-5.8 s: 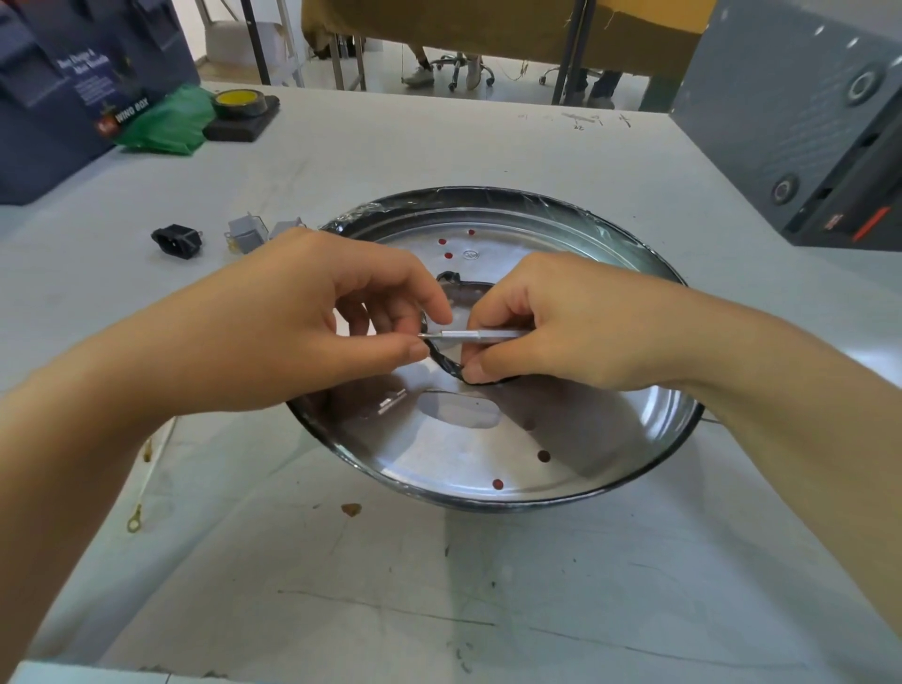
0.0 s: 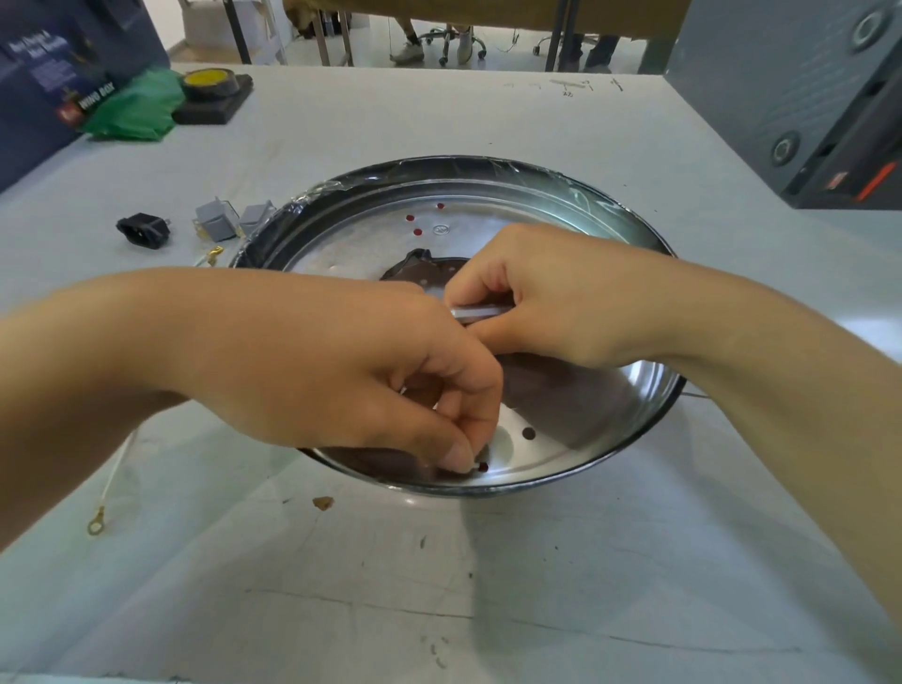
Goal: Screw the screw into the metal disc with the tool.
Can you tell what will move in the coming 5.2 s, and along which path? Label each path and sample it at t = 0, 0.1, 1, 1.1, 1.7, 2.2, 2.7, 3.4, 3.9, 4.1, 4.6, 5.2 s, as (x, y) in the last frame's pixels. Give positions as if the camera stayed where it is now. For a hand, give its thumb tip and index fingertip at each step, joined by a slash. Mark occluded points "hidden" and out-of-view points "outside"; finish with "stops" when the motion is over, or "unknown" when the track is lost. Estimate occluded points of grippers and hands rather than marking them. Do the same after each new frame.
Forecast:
perforated metal disc on red pot base: hidden (460, 327) (457, 326) (457, 327) (457, 323) (455, 325) (455, 324) (459, 302) (452, 314) stops
small silver screw: (476, 465) (479, 466) (482, 465) (483, 466) hidden hidden hidden (457, 406) hidden hidden hidden hidden
left hand: (468, 464)/(454, 455) (475, 459)/(457, 456) (497, 451)/(505, 453) (502, 464)/(515, 457) (508, 468)/(483, 464) (494, 471)/(498, 472) (487, 454)/(481, 459) (460, 398)/(477, 403) (470, 419)/(476, 422) (466, 426)/(480, 434) (480, 431)/(492, 436) (504, 446)/(509, 445)

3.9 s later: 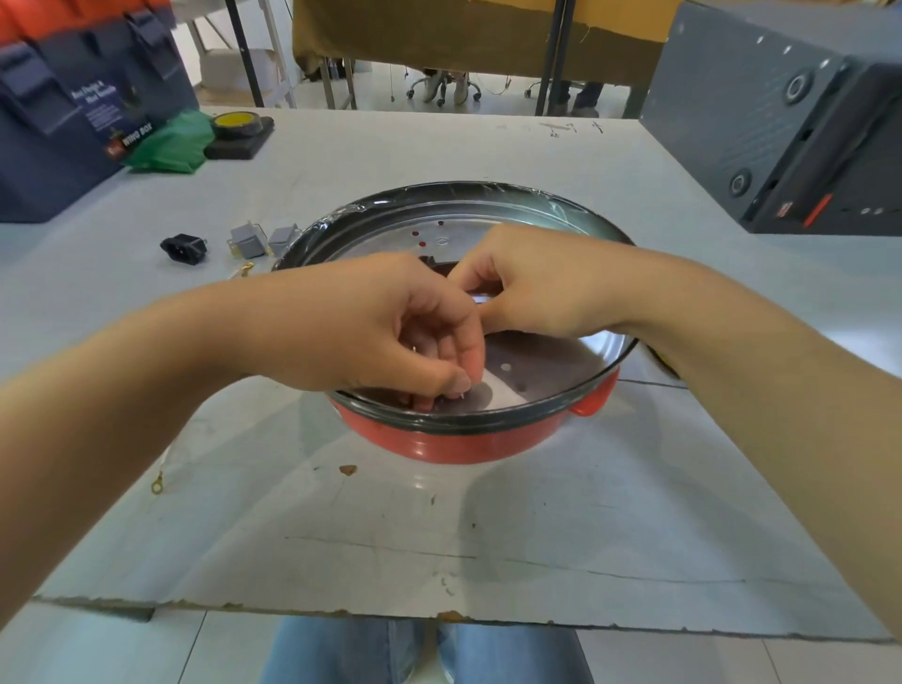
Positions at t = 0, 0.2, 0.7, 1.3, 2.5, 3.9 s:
left hand: (473, 389)/(478, 392) (470, 397)/(481, 400) (481, 398)/(491, 401) (501, 410)/(504, 409) (494, 410)/(486, 412) (502, 421)/(500, 420)
right hand: (436, 330)/(451, 335) (439, 331)/(448, 347) (451, 333)/(444, 348) (442, 331)/(451, 351) (439, 333)/(464, 355) (449, 332)/(473, 354)

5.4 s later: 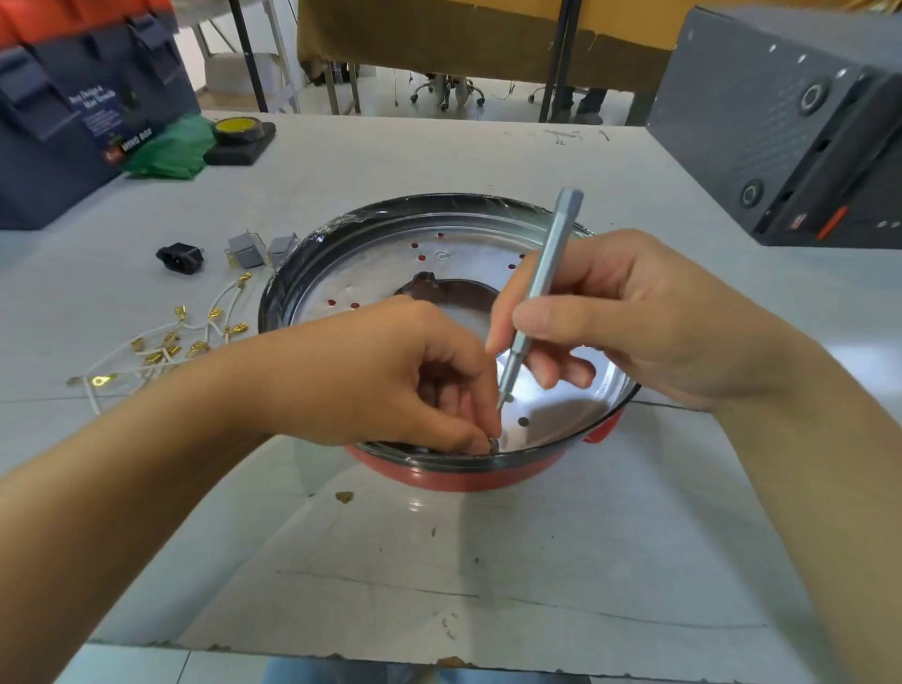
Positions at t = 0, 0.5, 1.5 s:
slim silver screwdriver: (537, 293) (510, 341) (519, 345)
left hand: (491, 446)/(500, 443) (488, 449)/(481, 443) (493, 442)/(485, 440)
right hand: (501, 319)/(493, 349) (486, 373)/(487, 380) (496, 375)/(478, 386)

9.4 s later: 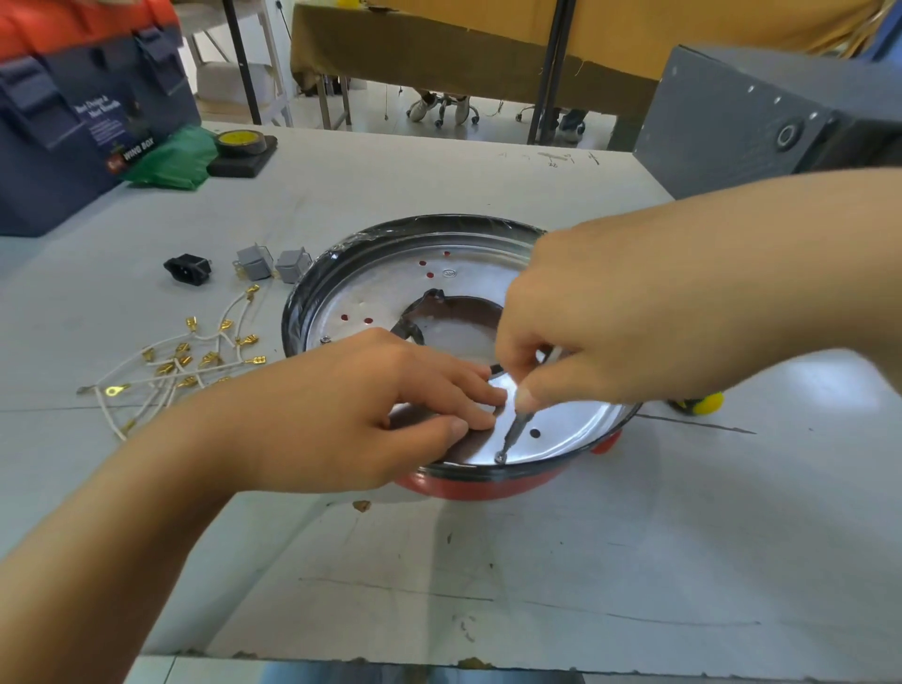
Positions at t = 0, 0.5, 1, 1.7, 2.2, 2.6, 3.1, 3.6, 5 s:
perforated metal disc on red pot base: (462, 351) (462, 351) (472, 353) (504, 375) (502, 371) (481, 369) (480, 370) (480, 370) (496, 369)
slim silver screwdriver: hidden (545, 251) (493, 327) (463, 330) (504, 345) (491, 343) (491, 347) (496, 346) (518, 345)
left hand: (464, 421)/(509, 427) (481, 410)/(492, 399) (459, 408)/(476, 417) (443, 397)/(445, 402) (405, 395)/(435, 371) (500, 557)/(495, 468) unknown

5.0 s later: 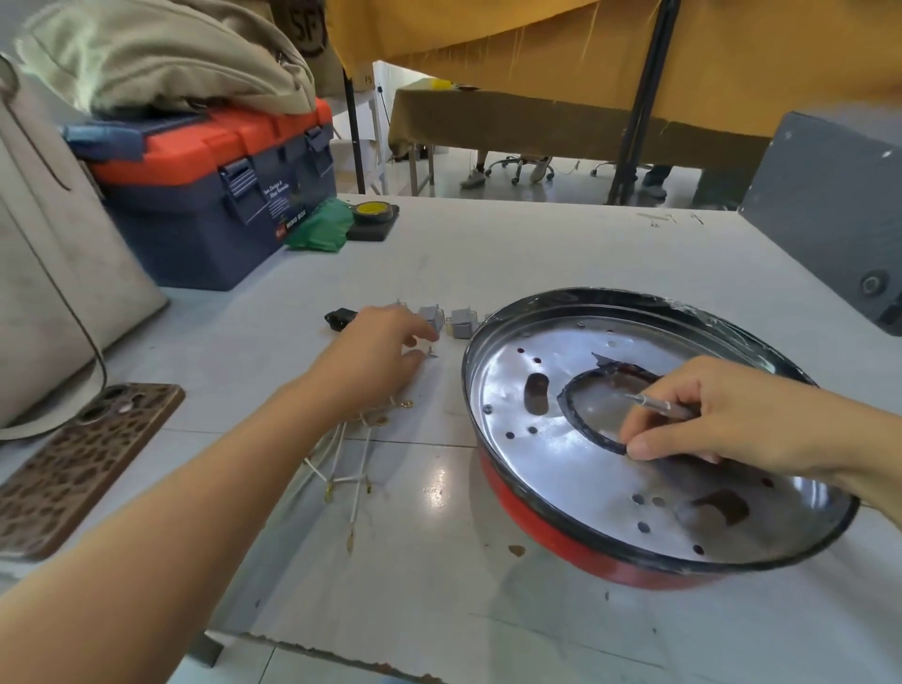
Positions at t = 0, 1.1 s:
perforated metal disc on red pot base: (651, 430) (610, 414)
slim silver screwdriver: (672, 409) (611, 392)
small silver screw: (431, 351) (419, 337)
right hand: (616, 452)/(624, 460) (575, 430)/(587, 440)

